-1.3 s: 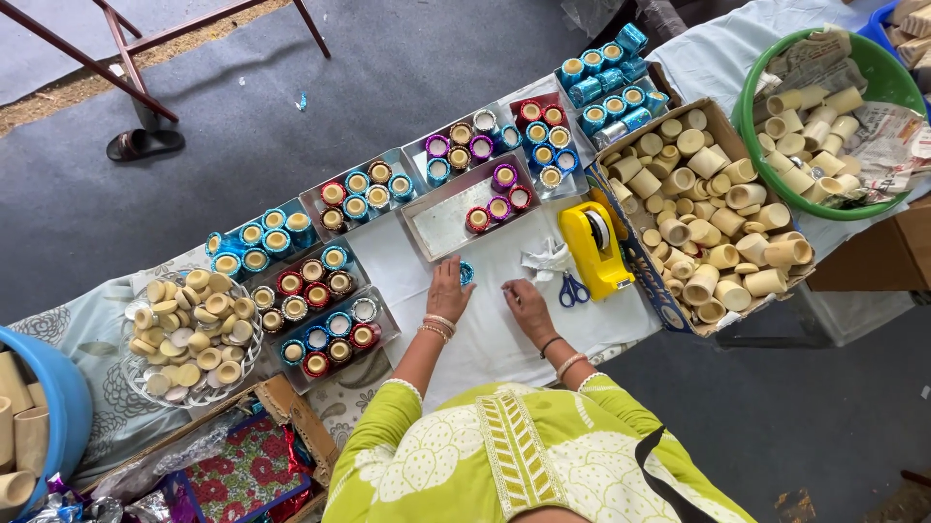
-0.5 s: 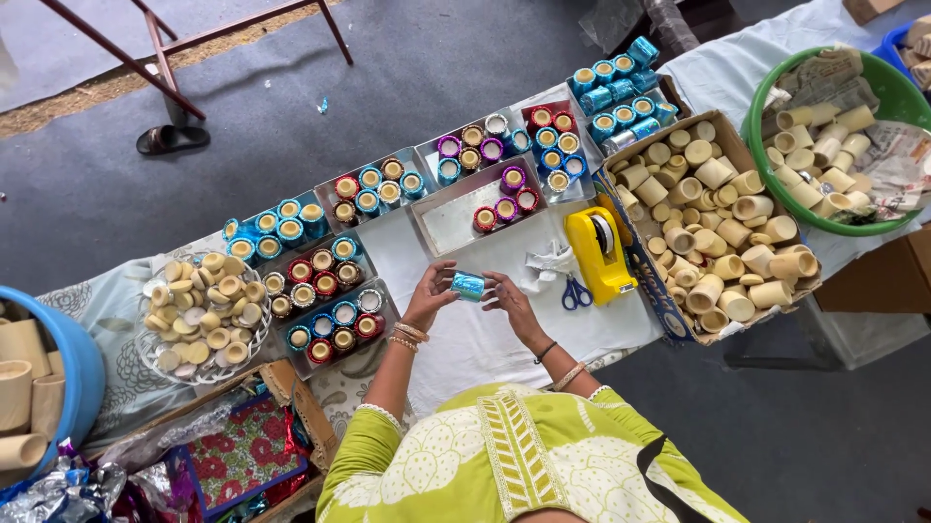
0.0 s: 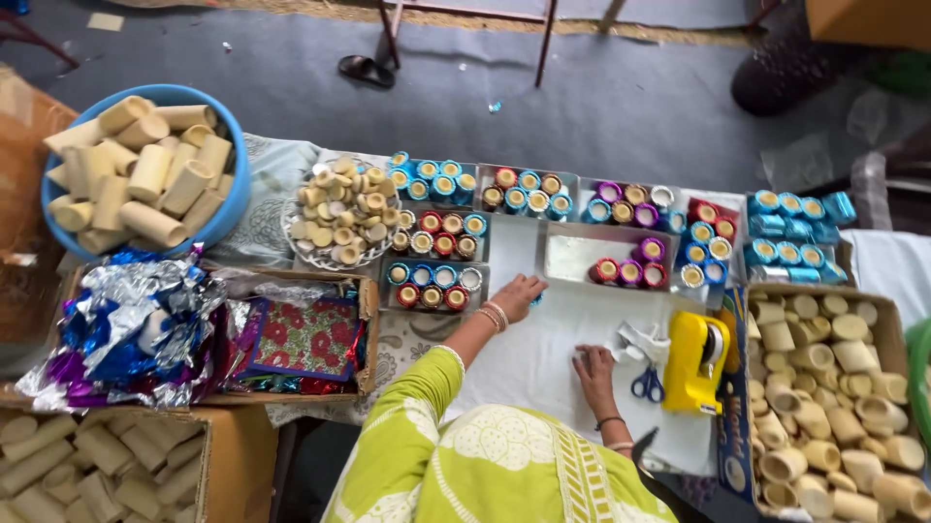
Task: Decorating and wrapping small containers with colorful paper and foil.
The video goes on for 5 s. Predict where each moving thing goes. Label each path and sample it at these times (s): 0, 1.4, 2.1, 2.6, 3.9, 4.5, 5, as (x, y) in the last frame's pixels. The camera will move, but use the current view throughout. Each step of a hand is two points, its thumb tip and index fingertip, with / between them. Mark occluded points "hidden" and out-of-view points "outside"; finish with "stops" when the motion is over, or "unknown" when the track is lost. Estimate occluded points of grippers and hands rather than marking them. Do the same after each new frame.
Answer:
small round white-faced lid: hidden hidden hidden (470, 257) (586, 333) (581, 334) (564, 334)
white wiping rag: (640, 344) (640, 344) (640, 344) (640, 344) (590, 331) (600, 335) (600, 335)
left hand: (523, 302)/(548, 283) (370, 219)/(359, 205) (358, 216)/(353, 209) (469, 269)/(474, 242) (591, 352)/(588, 335) (581, 346)/(583, 333) (565, 344)/(568, 331)
right hand: (574, 358)/(577, 348) (572, 357)/(579, 345) (573, 355)/(582, 343) (571, 353)/(580, 340) (601, 351)/(606, 342) (593, 343)/(596, 339) (574, 339)/(581, 335)

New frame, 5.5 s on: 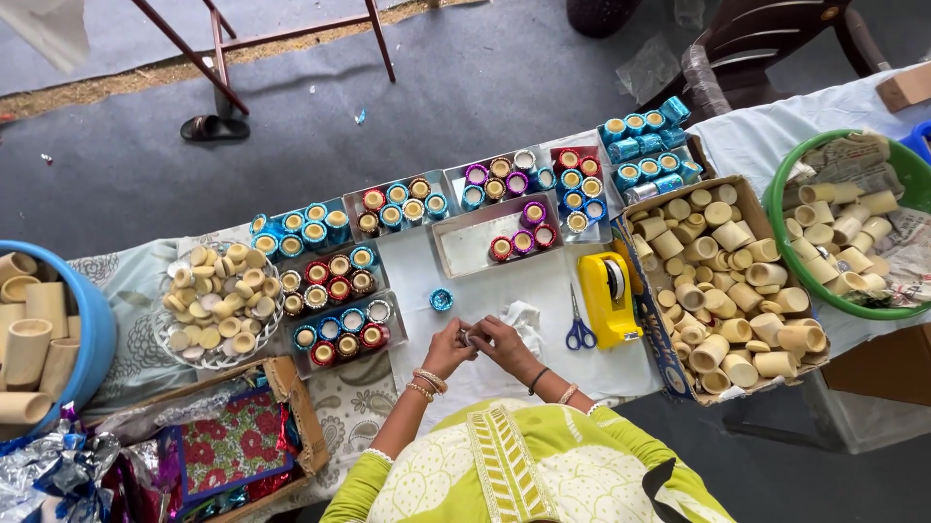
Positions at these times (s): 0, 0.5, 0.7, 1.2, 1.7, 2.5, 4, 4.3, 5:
teal foil-wrapped container: (441, 301) (438, 307) (433, 304) (432, 306) (442, 301) (444, 289) (519, 228) stops
small round white-faced lid: (465, 337) (442, 301) (442, 301) (442, 300) (442, 299) (444, 286) (520, 227) stops
white wiping rag: (522, 323) (522, 323) (522, 323) (522, 323) (522, 323) (521, 331) (523, 341) (513, 346) (679, 289)
left hand: (477, 345)/(471, 331) (450, 312)/(444, 291) (443, 311)/(438, 288) (439, 312)/(433, 292) (446, 316)/(434, 286) (453, 299)/(441, 274) (485, 286)/(485, 270) (463, 376)/(472, 356) (452, 384)/(458, 373)
right hand: (472, 340)/(472, 333) (447, 302)/(449, 297) (440, 296)/(443, 292) (436, 301)/(439, 297) (479, 293)/(478, 291) (527, 328)/(529, 324) (530, 347)/(541, 324) (516, 349)/(510, 333) (699, 263)/(705, 264)

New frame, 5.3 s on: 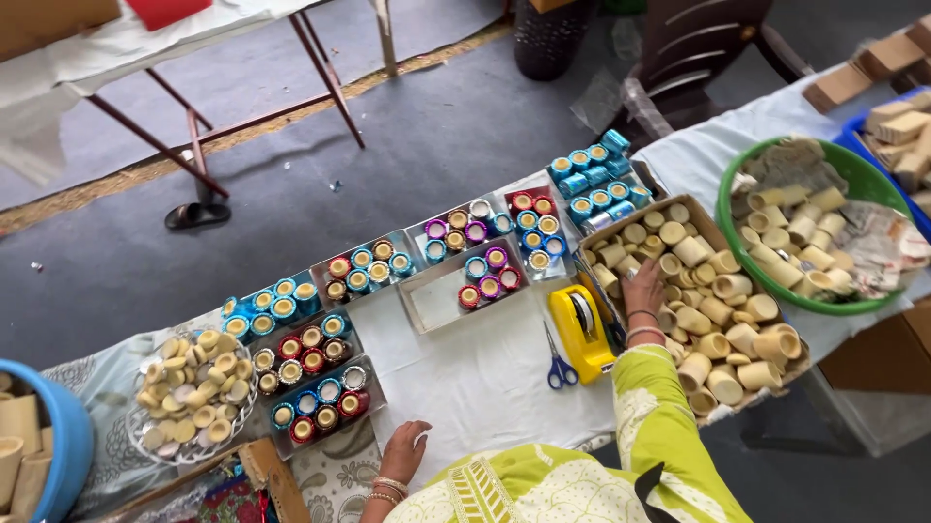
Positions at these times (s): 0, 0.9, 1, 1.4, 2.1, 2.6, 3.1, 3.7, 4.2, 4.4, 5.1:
white wiping rag: (630, 270) (482, 381) (476, 359) (419, 409) (421, 394) (384, 386) (424, 357) (456, 395) (463, 393) (479, 393) (512, 399)
small bare wooden cup: hidden (437, 379) (440, 388) (415, 402) (409, 403) hidden hidden hidden (423, 379) (424, 362) (419, 375)
left hand: (425, 436)/(427, 426) (453, 386)/(445, 368) (455, 398)/(443, 375) (433, 421)/(428, 388) (424, 406)/(413, 374) (425, 374)/(409, 348) (412, 374)/(405, 370) (426, 380)/(414, 394) (437, 381)/(418, 357) (431, 381)/(429, 359) (272, 382)/(278, 380)
right hand: (621, 275)/(652, 255) (465, 380)/(469, 368) (463, 355)/(479, 338) (433, 415)/(416, 411) (429, 406)/(417, 389) (390, 384)/(373, 365) (431, 362)/(424, 349) (445, 368)/(432, 374) (457, 363)/(449, 373) (478, 365)/(475, 383) (509, 375)/(508, 387)

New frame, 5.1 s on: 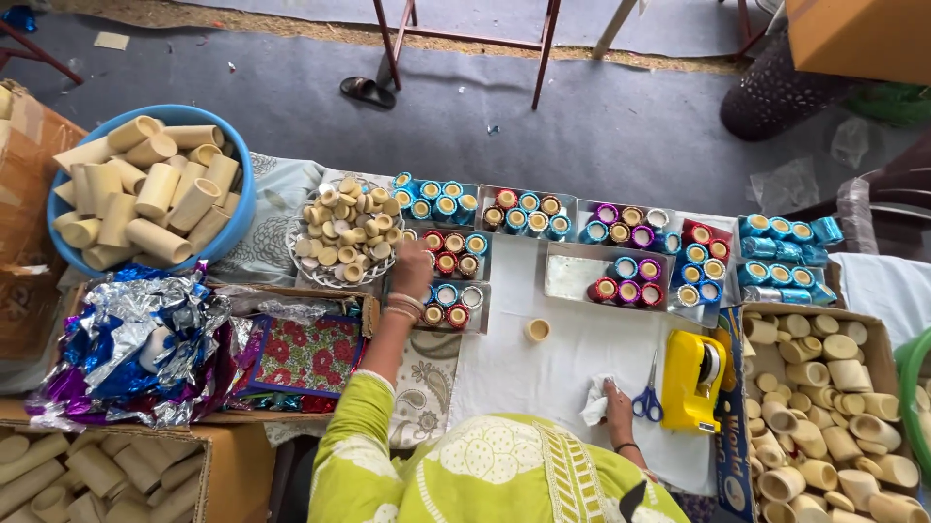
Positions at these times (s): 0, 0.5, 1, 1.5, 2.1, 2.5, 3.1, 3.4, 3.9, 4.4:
white wiping rag: (596, 401) (600, 399) (586, 369) (524, 368) (577, 371) (589, 380) (561, 346) (536, 341) (555, 372) (565, 366)
small round wooden lid: hidden hidden hidden hidden hidden hidden (486, 290) (528, 333) hidden hidden
left hand: (421, 259)/(426, 261) (381, 232)/(376, 210) (441, 269)/(443, 271) (522, 317)/(518, 321) (416, 256)/(406, 248) (390, 229)/(379, 211) (492, 300)/(489, 279) (534, 350)/(534, 324) (551, 351)/(554, 334) (572, 339)/(578, 329)
right hand: (608, 378)/(598, 389) (611, 376)/(600, 390) (607, 354)/(586, 358) (531, 368)/(522, 340) (582, 358)/(578, 353) (603, 370)/(593, 364) (564, 334)/(565, 325) (539, 346)/(536, 334) (559, 350)/(552, 346) (578, 335)/(555, 335)

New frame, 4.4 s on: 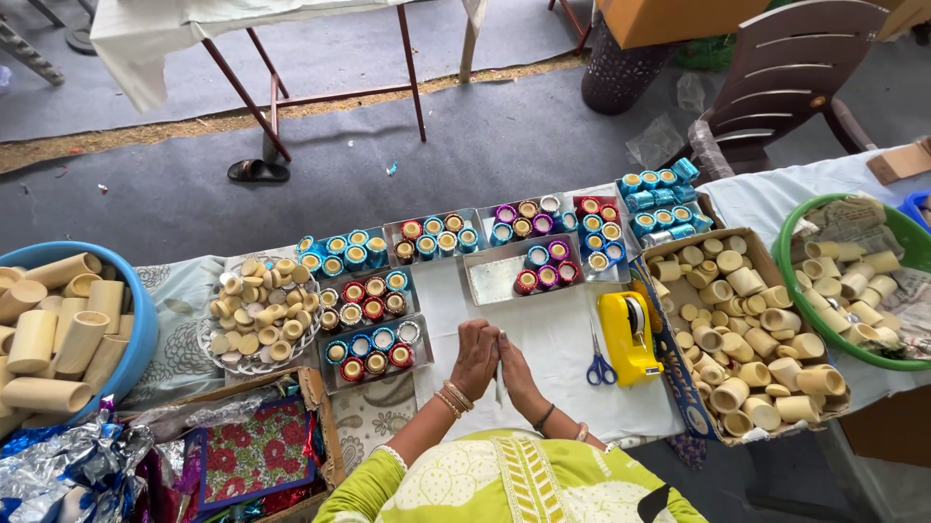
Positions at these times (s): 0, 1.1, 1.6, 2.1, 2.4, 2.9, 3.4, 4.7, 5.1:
white wiping rag: (499, 370) (639, 355) (618, 302) (583, 291) (587, 312) (599, 310) (585, 305) (585, 305) hidden
left hand: (497, 343)/(498, 332) (457, 343)/(465, 330) (455, 373)/(459, 361) (434, 380)/(439, 371) (419, 387)/(424, 380) (388, 405)/(391, 396) (244, 481)/(244, 480) (329, 476)/(338, 479) (352, 444)/(355, 471)
right hand: (505, 337)/(487, 346) (652, 358)/(662, 347) (632, 308)/(642, 302) (589, 299)/(586, 301) (600, 289)/(599, 289) (605, 288)/(618, 288) (553, 330)/(552, 320) (434, 375)/(425, 369) (354, 444)/(329, 433)

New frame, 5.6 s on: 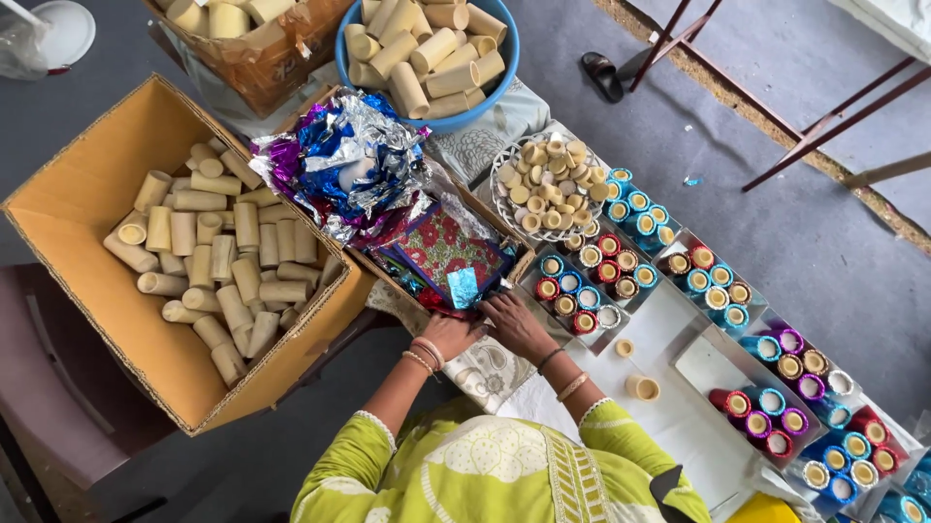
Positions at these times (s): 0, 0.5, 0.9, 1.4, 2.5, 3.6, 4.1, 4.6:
magenta foil sheet: (390, 225) (390, 225) (390, 225) (390, 225) (396, 217) (409, 212) stops
left hand: (484, 330)/(479, 315) (413, 248)/(406, 241) (380, 205)/(375, 209) (375, 224)/(376, 210) (373, 230)/(387, 215) (363, 237)/(378, 226) (371, 230)/(374, 217) (361, 233)/(371, 217)
right hand: (480, 326)/(478, 303) (501, 324)/(499, 307) (509, 332)/(508, 316) (486, 269)/(482, 264) (398, 237)/(387, 230) (429, 247)/(413, 237) (448, 256)/(434, 247) (438, 243)/(429, 236)

